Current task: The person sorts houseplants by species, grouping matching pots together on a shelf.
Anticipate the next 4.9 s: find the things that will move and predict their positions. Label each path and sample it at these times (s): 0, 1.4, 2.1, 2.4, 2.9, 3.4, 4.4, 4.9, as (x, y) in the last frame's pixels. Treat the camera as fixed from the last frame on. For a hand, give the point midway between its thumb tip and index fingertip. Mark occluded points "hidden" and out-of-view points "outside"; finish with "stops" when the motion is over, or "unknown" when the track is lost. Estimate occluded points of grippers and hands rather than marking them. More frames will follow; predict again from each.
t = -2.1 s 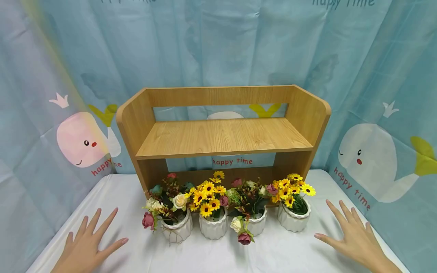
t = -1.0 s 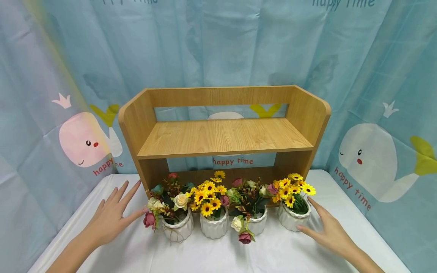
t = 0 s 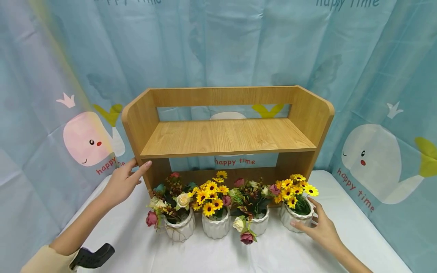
yellow sunflowers in white pot with twine: (296, 206) (303, 204) (299, 191) (295, 182) (286, 164) (272, 147) (232, 116) (214, 111)
right hand: (298, 211) (306, 207) (302, 196) (298, 187) (290, 170) (274, 152) (235, 122) (215, 118)

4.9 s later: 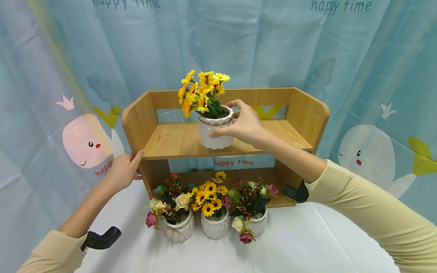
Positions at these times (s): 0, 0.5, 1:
yellow sunflowers in white pot with twine: (212, 113) (201, 111) (190, 112)
right hand: (213, 119) (201, 116) (189, 117)

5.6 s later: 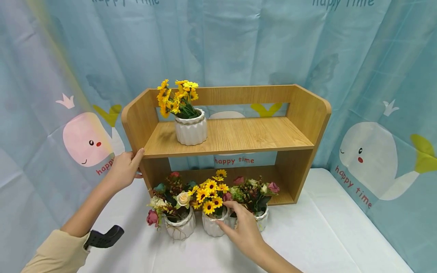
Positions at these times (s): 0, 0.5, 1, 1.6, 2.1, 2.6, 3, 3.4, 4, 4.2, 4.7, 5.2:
yellow sunflowers in white ribbed pot: (214, 207) (214, 207) (214, 207) (214, 207) (207, 209) (208, 209) (207, 210) (206, 211) (205, 211) (205, 211) (207, 203) (210, 194)
right hand: (214, 214) (218, 216) (209, 223) (202, 231) (204, 226) (209, 218) (207, 219) (207, 220) (205, 221) (205, 220) (207, 213) (211, 203)

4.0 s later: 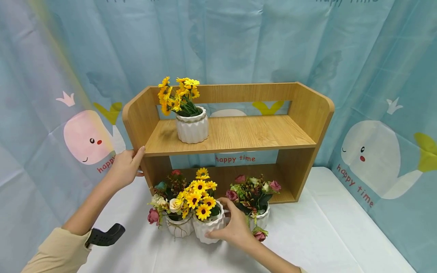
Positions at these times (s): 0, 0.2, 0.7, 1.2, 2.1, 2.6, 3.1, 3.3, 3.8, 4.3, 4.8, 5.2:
yellow sunflowers in white ribbed pot: (206, 210) (206, 210) (209, 201) (212, 193) (218, 166) (223, 148) (232, 130) (236, 124) (244, 111) (253, 104) (261, 101) (263, 105)
right hand: (207, 219) (206, 219) (209, 212) (212, 202) (222, 175) (228, 156) (236, 139) (240, 133) (249, 118) (256, 110) (264, 107) (265, 111)

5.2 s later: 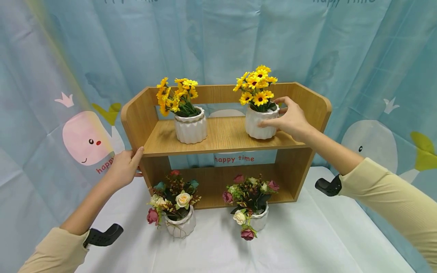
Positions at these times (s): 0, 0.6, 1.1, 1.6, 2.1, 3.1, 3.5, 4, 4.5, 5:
right hand: (263, 111) (264, 113) (269, 114) (273, 123) (271, 150) (263, 195) (261, 210) (254, 220) (250, 223) (250, 223)

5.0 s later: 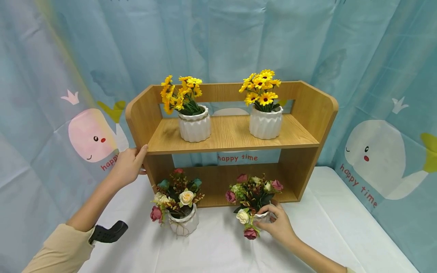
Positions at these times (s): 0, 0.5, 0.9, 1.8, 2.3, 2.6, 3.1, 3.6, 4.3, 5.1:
pink and cream roses in white pot: (256, 205) (255, 202) (245, 195) (224, 185) (216, 180) stops
right hand: (253, 222) (251, 219) (240, 211) (218, 197) (212, 191) (209, 192) (209, 191) (208, 205) (183, 221) (170, 230)

